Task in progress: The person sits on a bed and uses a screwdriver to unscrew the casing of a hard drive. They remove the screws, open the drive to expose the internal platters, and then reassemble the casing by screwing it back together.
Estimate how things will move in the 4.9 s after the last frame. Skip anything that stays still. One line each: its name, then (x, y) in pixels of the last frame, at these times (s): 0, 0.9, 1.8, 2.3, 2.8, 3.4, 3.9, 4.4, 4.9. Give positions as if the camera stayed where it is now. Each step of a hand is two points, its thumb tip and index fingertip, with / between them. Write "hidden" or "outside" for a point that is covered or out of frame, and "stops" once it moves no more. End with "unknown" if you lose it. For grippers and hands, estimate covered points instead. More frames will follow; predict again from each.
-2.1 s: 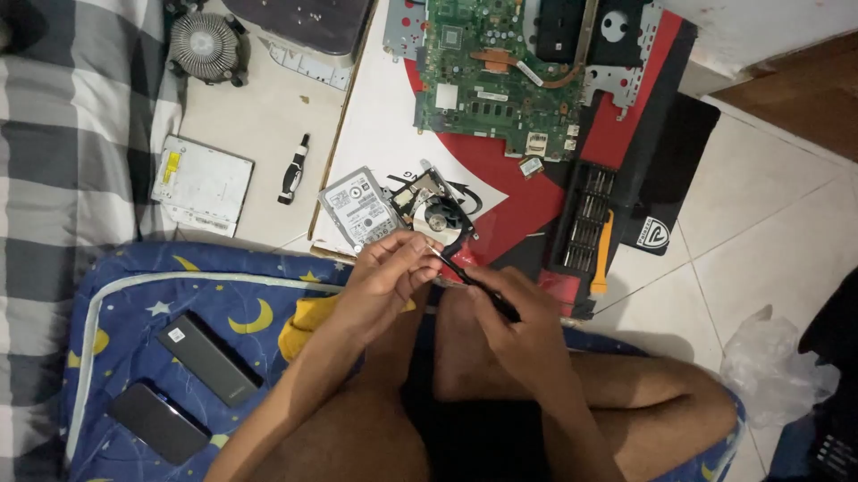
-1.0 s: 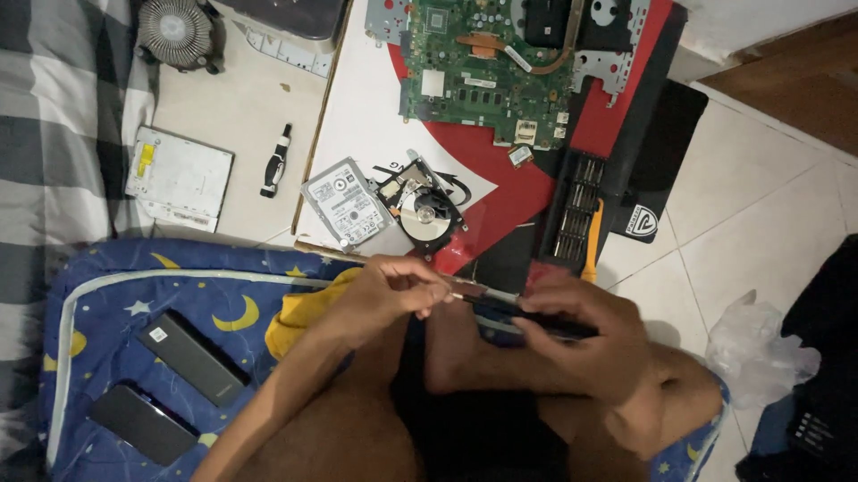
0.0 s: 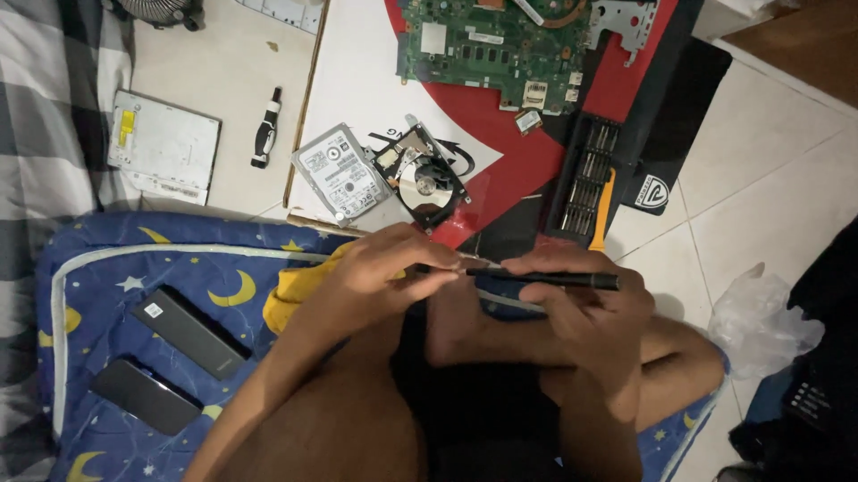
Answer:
black precision screwdriver: (542, 277) (491, 190) (501, 311) (463, 316) (459, 281) (454, 235) hidden hidden hidden
left hand: (460, 277)/(463, 265) (432, 193)/(436, 178) (437, 295)/(443, 264) (428, 299)/(428, 265) (419, 288)/(415, 261) (414, 226)/(403, 212) (438, 226)/(420, 199) (420, 222)/(421, 196) (395, 204)/(402, 189)
right hand: (513, 284)/(529, 260) (466, 189)/(479, 179) (493, 315)/(494, 308) (466, 326)/(434, 287) (460, 308)/(420, 285) (452, 235)/(424, 229) (454, 199)/(431, 195) (464, 217)/(420, 206) (481, 216)/(450, 202)

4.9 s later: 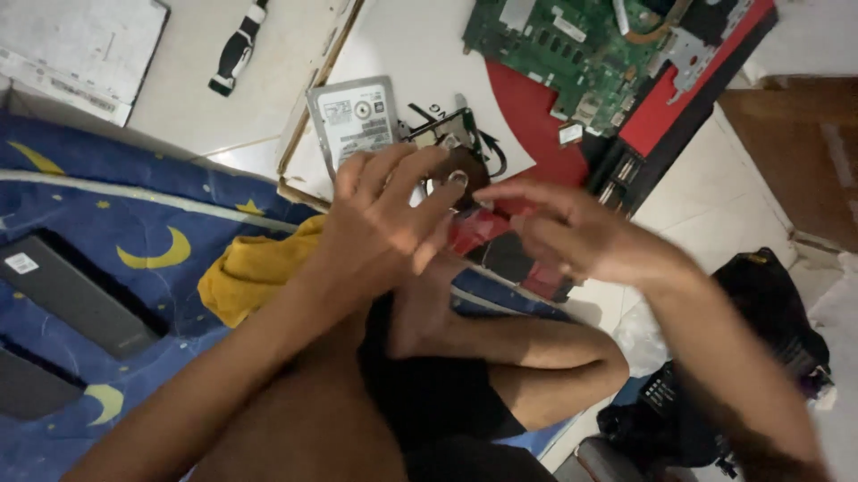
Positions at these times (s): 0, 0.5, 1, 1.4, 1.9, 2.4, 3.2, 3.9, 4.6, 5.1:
black precision screwdriver: hidden (527, 307) (510, 298) (489, 290) (490, 292) (492, 293) (496, 302) (479, 297) (532, 292) (510, 272)
left hand: (441, 198)/(457, 184) (440, 205)/(457, 187) (450, 204)/(459, 187) (454, 207)/(458, 188) (450, 210)/(457, 192) (449, 209)/(458, 186) (480, 279)/(497, 260) (465, 266)/(466, 262) (460, 252)/(466, 247) (461, 234)/(450, 239)
right hand: (521, 228)/(479, 199) (527, 286)/(505, 255) (504, 288)/(483, 256) (486, 282)/(461, 250) (483, 284)/(459, 252) (487, 286)/(463, 252) (499, 295)/(472, 259) (477, 294)/(454, 260) (513, 287)/(509, 274) (525, 291)/(502, 278)

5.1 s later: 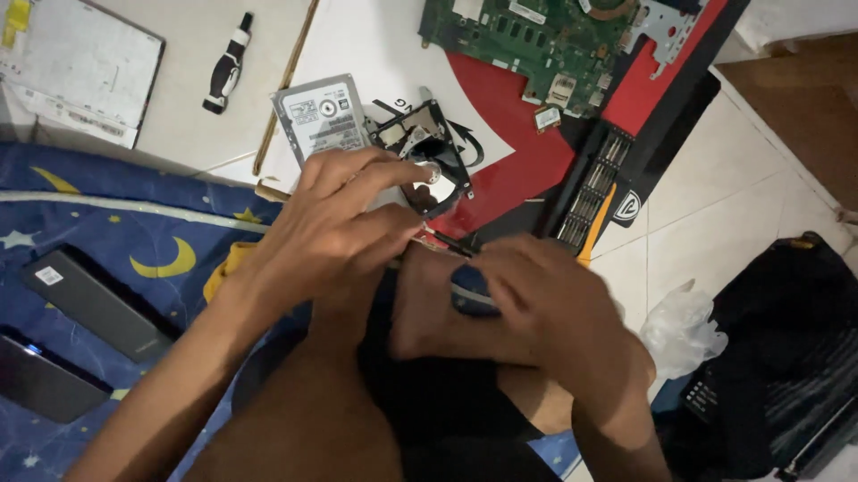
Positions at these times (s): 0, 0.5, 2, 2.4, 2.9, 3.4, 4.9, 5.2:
black precision screwdriver: (480, 256) (512, 219) (532, 170) (507, 174) stops
left hand: (419, 218)/(408, 224) (437, 196)/(427, 190) (441, 180)/(435, 167) (438, 178)/(436, 171) (434, 178)/(433, 173) (434, 181)/(428, 172) (425, 187)/(412, 182) (427, 189)/(411, 183)
right hand: (495, 274)/(473, 263) (503, 235)/(502, 197) (517, 161)/(538, 159) (498, 171)/(516, 162) (497, 169)/(510, 165) (505, 168)/(519, 163) (507, 167)/(525, 165) (507, 168)/(526, 164)

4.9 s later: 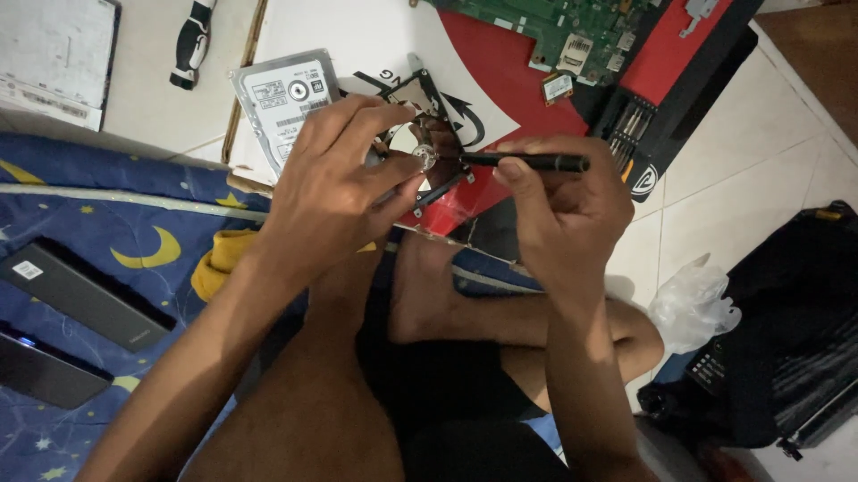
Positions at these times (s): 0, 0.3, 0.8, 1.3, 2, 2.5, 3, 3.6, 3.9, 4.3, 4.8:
left hand: (418, 174)/(403, 170) (421, 177)/(403, 171) (420, 175)/(405, 169) (420, 177)/(407, 168) (419, 177)/(404, 168) (421, 178)/(405, 167) (420, 175)/(406, 164) (421, 176)/(405, 165) (419, 163)/(406, 163) (417, 155)/(409, 154) (414, 154)/(412, 153)
right hand: (510, 154)/(531, 152) (510, 156)/(532, 152) (512, 155)/(530, 148) (521, 152)/(538, 147) (501, 156)/(523, 147) (504, 154)/(528, 149) (502, 155)/(525, 150) (513, 149)/(532, 148) (539, 137)/(553, 140) (545, 137)/(551, 126) (542, 135)/(544, 127)

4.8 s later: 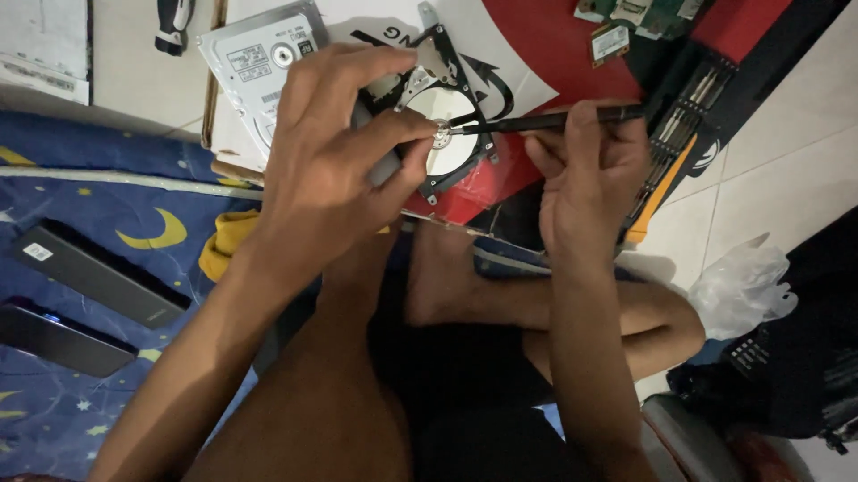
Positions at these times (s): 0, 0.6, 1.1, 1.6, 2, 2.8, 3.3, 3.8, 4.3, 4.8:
black precision screwdriver: (547, 122) (545, 119) (547, 120) (546, 120) (547, 121) (561, 142) (533, 165) (479, 146) (510, 133) (511, 140)
left hand: (425, 135)/(421, 135) (392, 131)/(426, 140) (397, 147)/(427, 143) (401, 152)/(426, 142) (401, 154)/(427, 143) (412, 150)/(427, 144) (412, 146)/(433, 137) (399, 154)/(429, 147) stops
right hand: (583, 108)/(587, 96) (577, 109)/(585, 91) (580, 109)/(584, 94) (580, 109)/(586, 94) (581, 110)/(587, 96) (574, 128)/(607, 124) (506, 162)/(530, 146) (501, 157)/(507, 166) (511, 148)/(528, 126) (498, 153)/(543, 159)

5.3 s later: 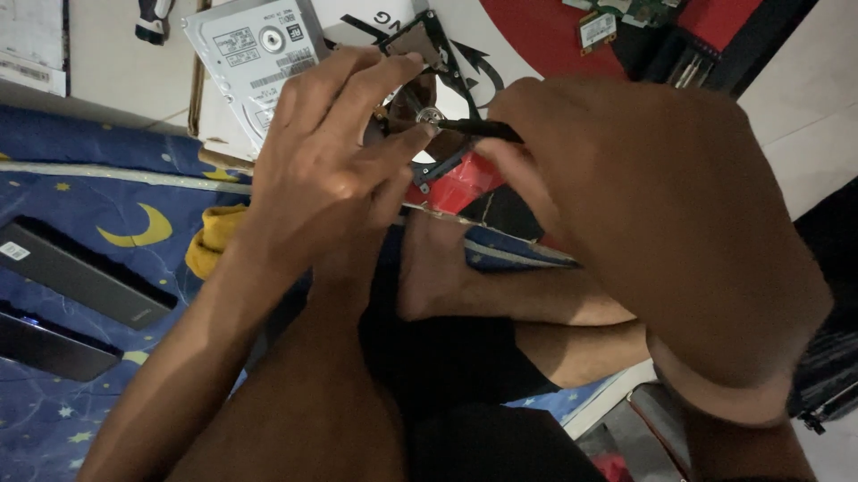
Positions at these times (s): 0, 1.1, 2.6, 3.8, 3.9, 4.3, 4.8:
right hand: (486, 140)/(538, 159) (509, 137)/(542, 172) (519, 133)/(554, 179) (487, 133)/(545, 166) (491, 141)/(526, 155) (494, 134)/(526, 149) (484, 138)/(554, 175)

